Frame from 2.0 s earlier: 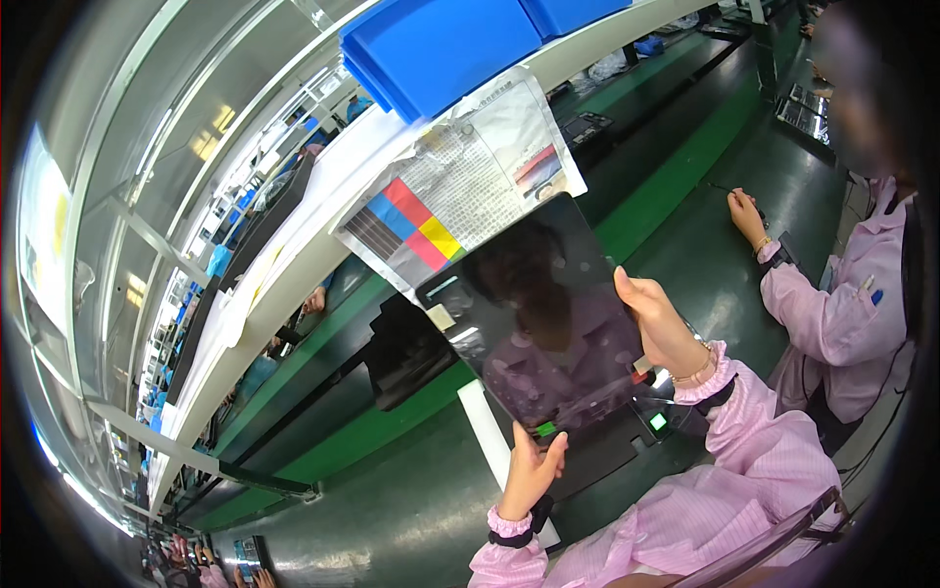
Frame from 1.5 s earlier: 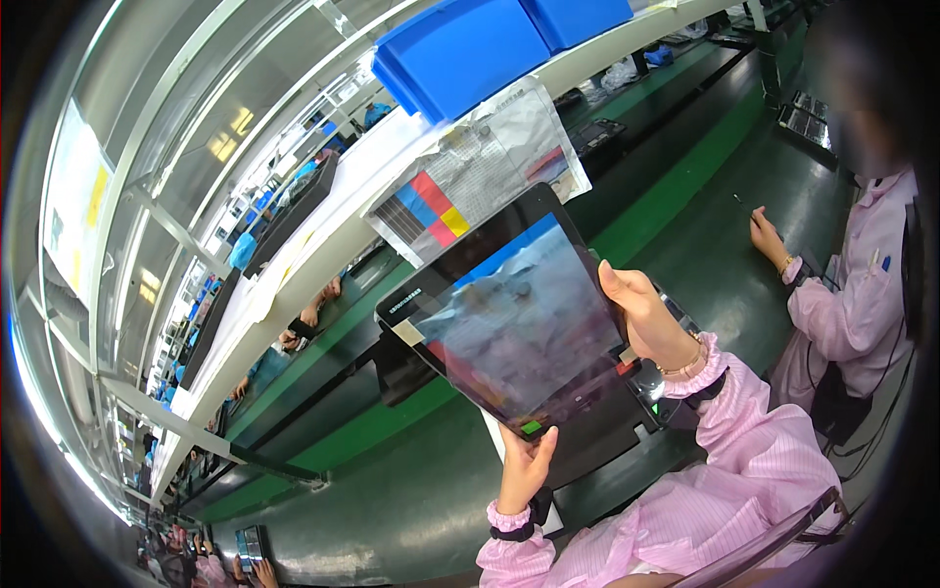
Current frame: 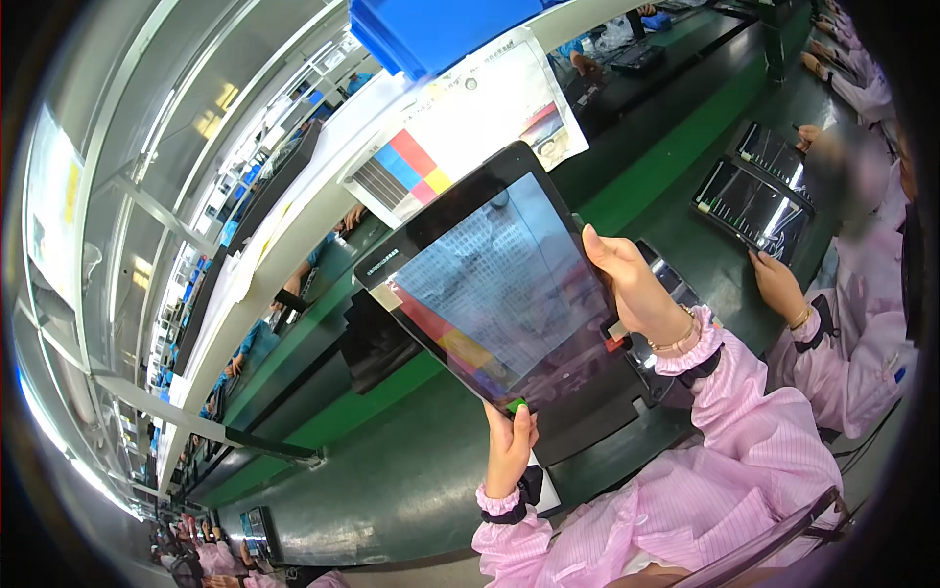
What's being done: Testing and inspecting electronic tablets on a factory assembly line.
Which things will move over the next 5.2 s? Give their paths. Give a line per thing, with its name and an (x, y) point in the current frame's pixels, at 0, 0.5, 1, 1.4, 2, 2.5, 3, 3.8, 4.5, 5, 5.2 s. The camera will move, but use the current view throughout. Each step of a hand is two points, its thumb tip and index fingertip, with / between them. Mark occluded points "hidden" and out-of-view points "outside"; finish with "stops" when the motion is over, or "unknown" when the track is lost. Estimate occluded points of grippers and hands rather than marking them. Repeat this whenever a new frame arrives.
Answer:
black tablet: (492, 279) (496, 278) (548, 363) (553, 370) (545, 376) stops
black tablet: (664, 294) (664, 294) (664, 294) (664, 294) (664, 294) (664, 294) (664, 294) (664, 294) (649, 314) (652, 317) (642, 318)
white foam strip: (543, 488) (543, 488) (543, 488) (543, 488) (508, 412) (589, 337) (570, 338) stops
left hand: (522, 410)/(496, 383) (525, 408)/(491, 381) (509, 392)/(502, 374) (498, 382)/(513, 374) (555, 492)/(510, 463) (627, 422)/(607, 378) (571, 461)/(533, 437) (561, 474)/(544, 468) (563, 471)/(530, 450) (562, 471)/(530, 450) (551, 474)/(515, 448)
right hand: (591, 231)/(553, 262) (594, 230)/(557, 257) (607, 314)/(584, 311) (597, 324)/(576, 335) (588, 326)/(590, 302) (716, 340)/(722, 314) (647, 407)/(640, 372) (686, 362)/(686, 317) (710, 284)/(723, 290) (714, 294)/(707, 300) (701, 300)/(697, 311)

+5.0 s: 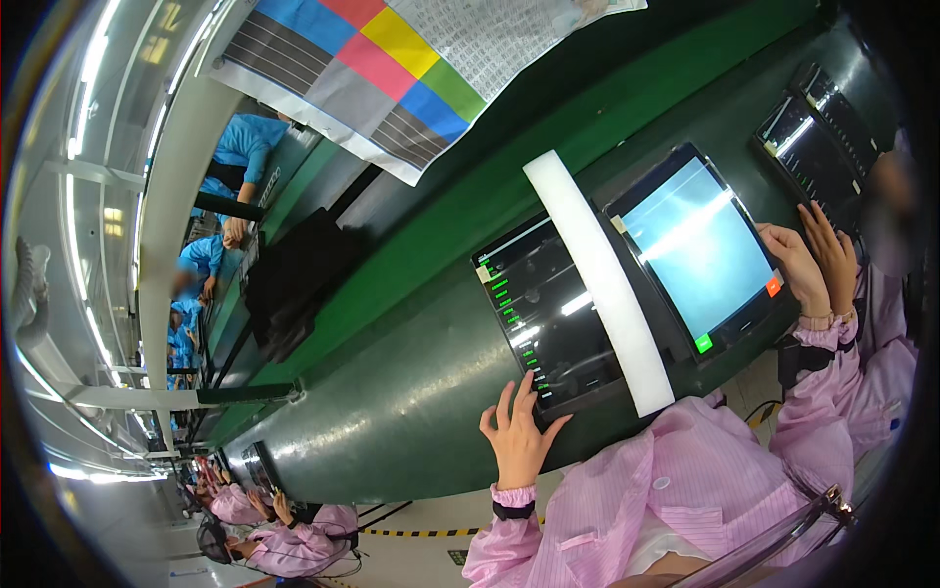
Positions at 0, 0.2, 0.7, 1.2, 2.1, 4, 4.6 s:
black tablet: (693, 250) (684, 254) (666, 259) (618, 267) (602, 283) (467, 125) (468, 128)
left hand: (567, 420)/(531, 398) (554, 422)/(514, 394) (556, 411)/(512, 377) (563, 382)/(591, 339) (542, 382)/(569, 346) (522, 305)/(459, 227) (524, 308)/(460, 228)
right hand: (763, 236)/(750, 237) (751, 243)/(741, 251) (730, 252)/(720, 255) (734, 298)/(719, 291) (680, 230)/(660, 230) (620, 60)/(562, 96) (619, 63)/(562, 98)

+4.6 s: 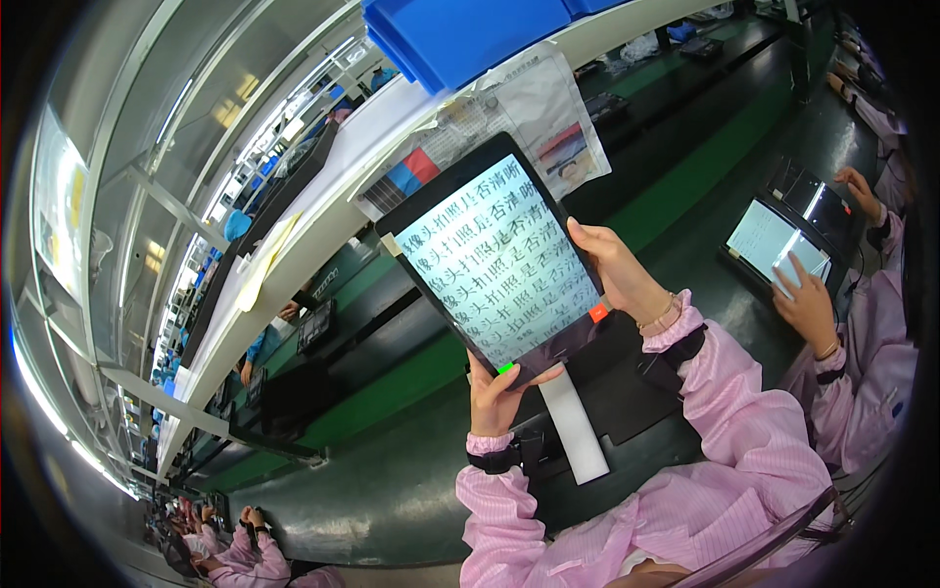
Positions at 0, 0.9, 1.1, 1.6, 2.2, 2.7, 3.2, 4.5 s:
black tablet: (493, 262) (563, 335) (568, 327) (529, 337) (519, 340) (521, 332) (522, 329) (611, 372)
left hand: (519, 373)/(484, 324) (506, 369)/(517, 358) (553, 413)/(532, 378) (565, 466)/(538, 435) (554, 466)/(529, 438) (552, 464)/(531, 437) (546, 461)/(528, 435) (555, 383)/(557, 375)
right hand: (573, 222)/(543, 245) (645, 306)/(620, 323) (648, 296)/(627, 319) (649, 322)/(618, 347) (643, 325)/(612, 355) (644, 316)/(625, 353) (645, 315)/(621, 348) (681, 347)/(658, 348)

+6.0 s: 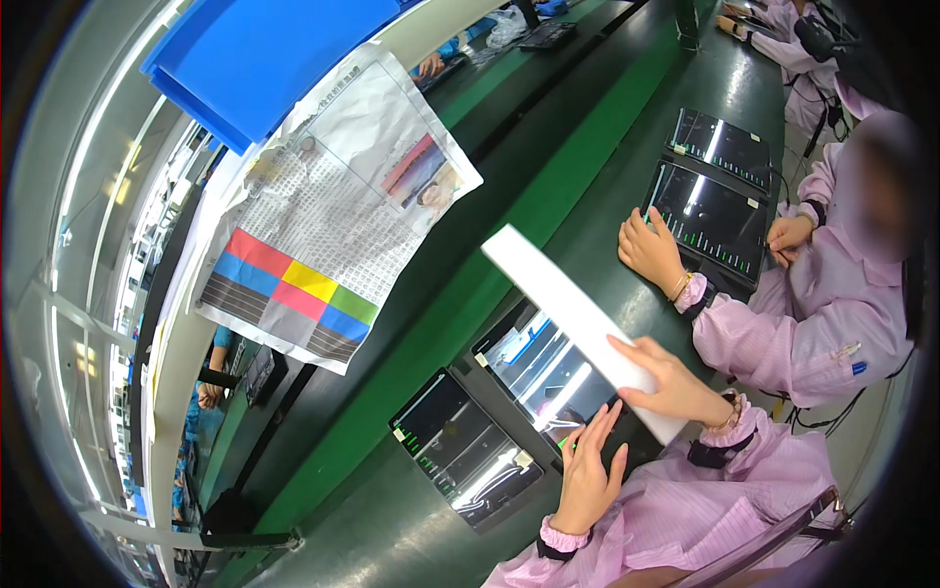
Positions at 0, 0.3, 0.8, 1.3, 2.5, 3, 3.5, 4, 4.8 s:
white foam strip: (587, 329) (600, 323) (592, 319) (591, 318) (592, 319) (592, 321) (589, 325) (608, 327) (589, 345)
left hand: (619, 451)/(602, 418) (573, 481)/(562, 458) (570, 485)/(559, 461) (578, 482)/(565, 459) (564, 476)/(547, 450) (568, 466)/(549, 440) (576, 472)/(557, 448) (580, 485)/(576, 485) (541, 477)/(534, 465)
right hand: (627, 400)/(615, 346) (631, 378)/(620, 328) (625, 377)/(616, 325) (629, 375)/(615, 324) (633, 372)/(617, 321) (634, 372)/(618, 325) (641, 363)/(618, 321) (655, 364)/(639, 324) (628, 391)/(619, 347)

